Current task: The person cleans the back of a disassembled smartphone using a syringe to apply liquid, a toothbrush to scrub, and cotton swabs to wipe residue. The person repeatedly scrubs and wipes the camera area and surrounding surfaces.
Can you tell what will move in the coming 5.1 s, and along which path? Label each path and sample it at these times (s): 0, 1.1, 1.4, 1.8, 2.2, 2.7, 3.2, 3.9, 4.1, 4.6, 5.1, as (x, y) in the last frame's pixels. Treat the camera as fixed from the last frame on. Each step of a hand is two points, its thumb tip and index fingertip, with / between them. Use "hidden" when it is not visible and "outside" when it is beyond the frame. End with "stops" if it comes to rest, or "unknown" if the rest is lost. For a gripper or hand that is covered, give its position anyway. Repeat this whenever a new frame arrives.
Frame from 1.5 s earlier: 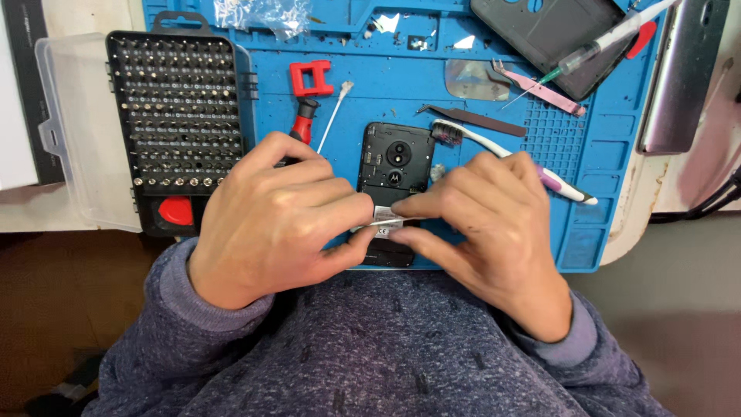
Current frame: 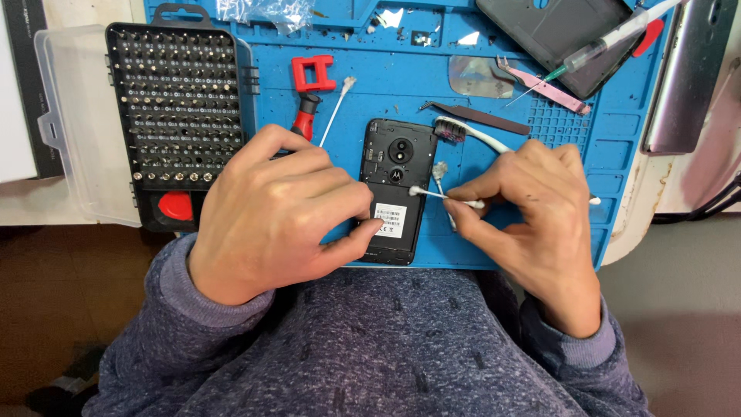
white cotton swab: (447, 197) (451, 203) (456, 198) (457, 196) (453, 195) (453, 192) (449, 197) (431, 212) (417, 217) (412, 209) (417, 220)
left hand: (374, 201)/(345, 214) (376, 200)/(344, 214) (376, 200)/(342, 214) (373, 196)/(340, 213) (372, 196)/(341, 213) (373, 195)/(344, 213) (374, 197)/(347, 211) (390, 210)/(368, 198) (405, 223)/(368, 198) (387, 200)/(364, 201) (392, 199)/(371, 203)
right hand: (447, 196)/(465, 208) (450, 203)/(470, 212) (455, 196)/(475, 208) (465, 190)/(472, 204) (467, 191)/(465, 203) (456, 190)/(467, 193) (451, 198)/(464, 205) (441, 209)/(449, 218) (423, 213)/(432, 222) (424, 214)/(437, 207) (418, 231)/(436, 221)

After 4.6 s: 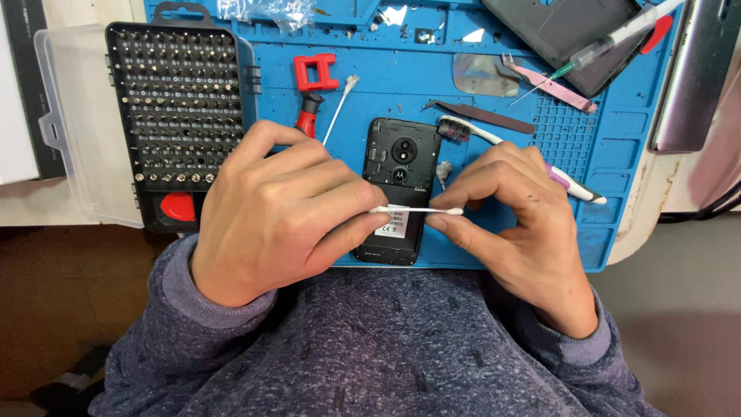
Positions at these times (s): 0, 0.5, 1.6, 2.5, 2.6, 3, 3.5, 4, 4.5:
white cotton swab: (417, 210) (421, 221) (440, 172) (440, 158) (443, 157) (441, 156) (442, 151) (441, 152) (432, 164)
left hand: (392, 201)/(369, 202) (396, 200)/(375, 204) (395, 217)/(353, 215) (395, 211)/(354, 213) (395, 209)/(353, 214) (394, 207)/(351, 214) stops
right hand: (428, 215)/(442, 208) (423, 233)/(441, 222) (433, 171)/(446, 179) (434, 161)/(447, 162) (440, 158)/(455, 163) (440, 149)/(460, 167) (449, 139)/(460, 148) (450, 147)/(456, 162) (432, 165)/(446, 175)

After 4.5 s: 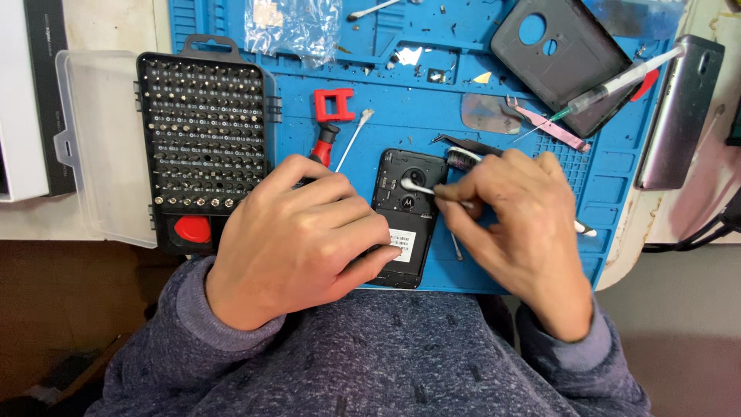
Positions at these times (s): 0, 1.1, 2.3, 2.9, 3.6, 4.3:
white cotton swab: (440, 193) (453, 183) (441, 195) (443, 188) (440, 188) (420, 277)
left hand: (401, 233)/(362, 241) (403, 236)/(356, 245) (399, 237)/(357, 243) (399, 236)/(357, 242) (397, 233)/(357, 243) (395, 235)/(410, 154)
right hand: (440, 194)/(452, 205) (461, 189)/(467, 195) (448, 200)/(448, 203) (456, 191)/(454, 195) (446, 191)/(449, 195) (427, 281)/(431, 275)

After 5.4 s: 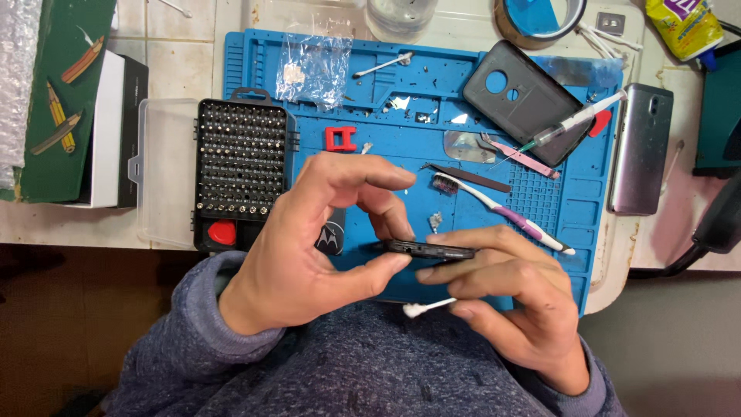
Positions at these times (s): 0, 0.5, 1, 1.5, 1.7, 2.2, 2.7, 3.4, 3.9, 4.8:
white cotton swab: (441, 303) (508, 251) (517, 251) (501, 250) (499, 253) (495, 257) (501, 260) (492, 256) (515, 250) (447, 270)
left hand: (404, 260)/(399, 181) (405, 245)/(423, 235) (422, 237)/(435, 231) (435, 238)/(440, 234) (439, 244)/(442, 237) (443, 244)/(443, 237) (450, 247)/(446, 237) (451, 248)/(446, 236) (444, 241)/(443, 234) (412, 233)/(425, 232)
right hand: (459, 305)/(455, 294) (515, 251)/(529, 247) (495, 252)/(510, 246) (479, 243)/(480, 243) (471, 243)/(479, 242) (488, 250)/(487, 249) (490, 255)/(496, 249) (484, 256)/(490, 251) (512, 249)/(514, 244) (487, 219)/(494, 215)

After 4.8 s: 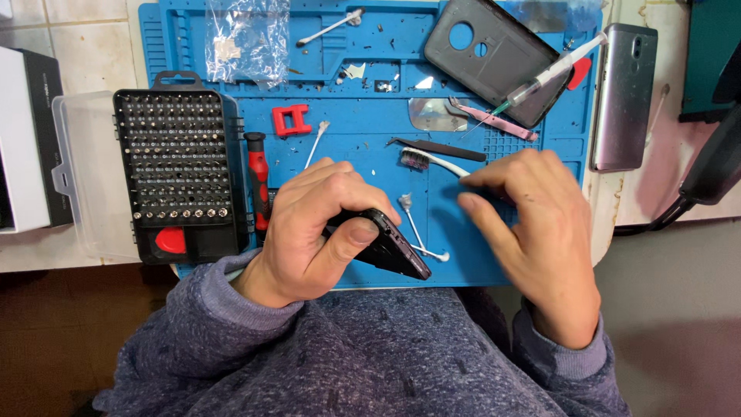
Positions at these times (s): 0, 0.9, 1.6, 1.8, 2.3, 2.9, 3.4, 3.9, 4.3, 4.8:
black smartphone without back cover: (384, 244) (381, 242) (376, 255) (380, 252) (372, 220) hidden hidden (406, 243) (390, 261) (385, 255)
purple and white toothbrush: (465, 175) (485, 219) (446, 195) stops
syringe with green needle hub: (544, 78) (544, 78) (544, 78) (544, 78) (540, 95) (538, 87) (532, 86) (494, 89) (488, 99) (490, 165)
black phone back cover: (496, 58) (496, 58) (496, 58) (496, 58) (497, 69) (495, 67) (487, 77) (479, 83) stops
left hand: (368, 227)/(390, 219) (367, 222)/(385, 217) (357, 228)/(379, 224) (360, 220)/(379, 223) (398, 210)/(388, 223) (391, 225)/(369, 236) (391, 233)/(382, 231) (411, 218)/(411, 223) (382, 235)/(397, 230) (379, 227)/(399, 223)
right hand: (461, 193)/(468, 188) (474, 222)/(493, 212) (502, 166)/(509, 152) (512, 153)/(517, 102) (481, 145)/(504, 96) (481, 142)/(501, 102) (504, 130)/(504, 120) (507, 132)/(523, 136) (531, 139)/(543, 95) (478, 198)/(471, 167)

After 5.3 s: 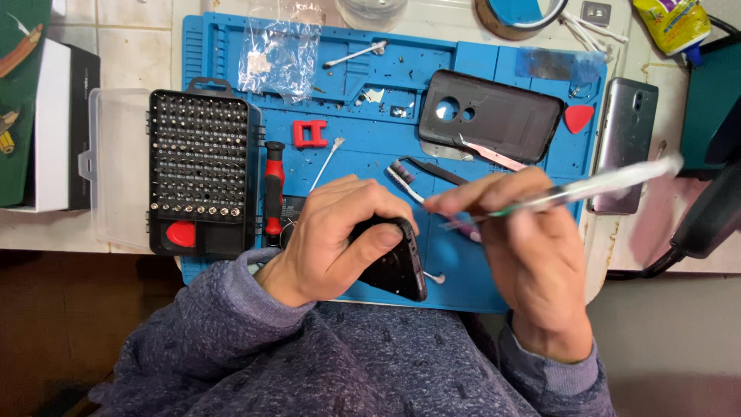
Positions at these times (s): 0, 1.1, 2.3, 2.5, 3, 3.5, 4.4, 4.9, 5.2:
black smartphone without back cover: (390, 261) (406, 247) (405, 251) (404, 251) (405, 250) (405, 250) (402, 247) (401, 252) (395, 250)
purple and white toothbrush: (443, 213) (443, 213) (443, 213) (443, 213) (443, 213) (443, 213) (443, 213) (474, 204) (514, 257)
syringe with green needle hub: (562, 195) (634, 210) (558, 192) (556, 192) (553, 190) (552, 188) (472, 197) (461, 198) (461, 198)
left hand: (394, 232)/(409, 232) (424, 227)/(434, 209) (421, 230)/(435, 214) (420, 232)/(436, 213) (422, 230)/(435, 214) (421, 230)/(435, 214) (442, 296)/(439, 213) (442, 297)/(425, 205) (437, 298)/(419, 203)
right hand: (516, 214)/(488, 212) (582, 217)/(640, 145) (560, 196)/(581, 166) (558, 195)/(583, 171) (552, 194)/(587, 181) (551, 190)/(592, 191) (482, 215)/(496, 215) (484, 225)/(498, 217) (544, 269)/(530, 255)

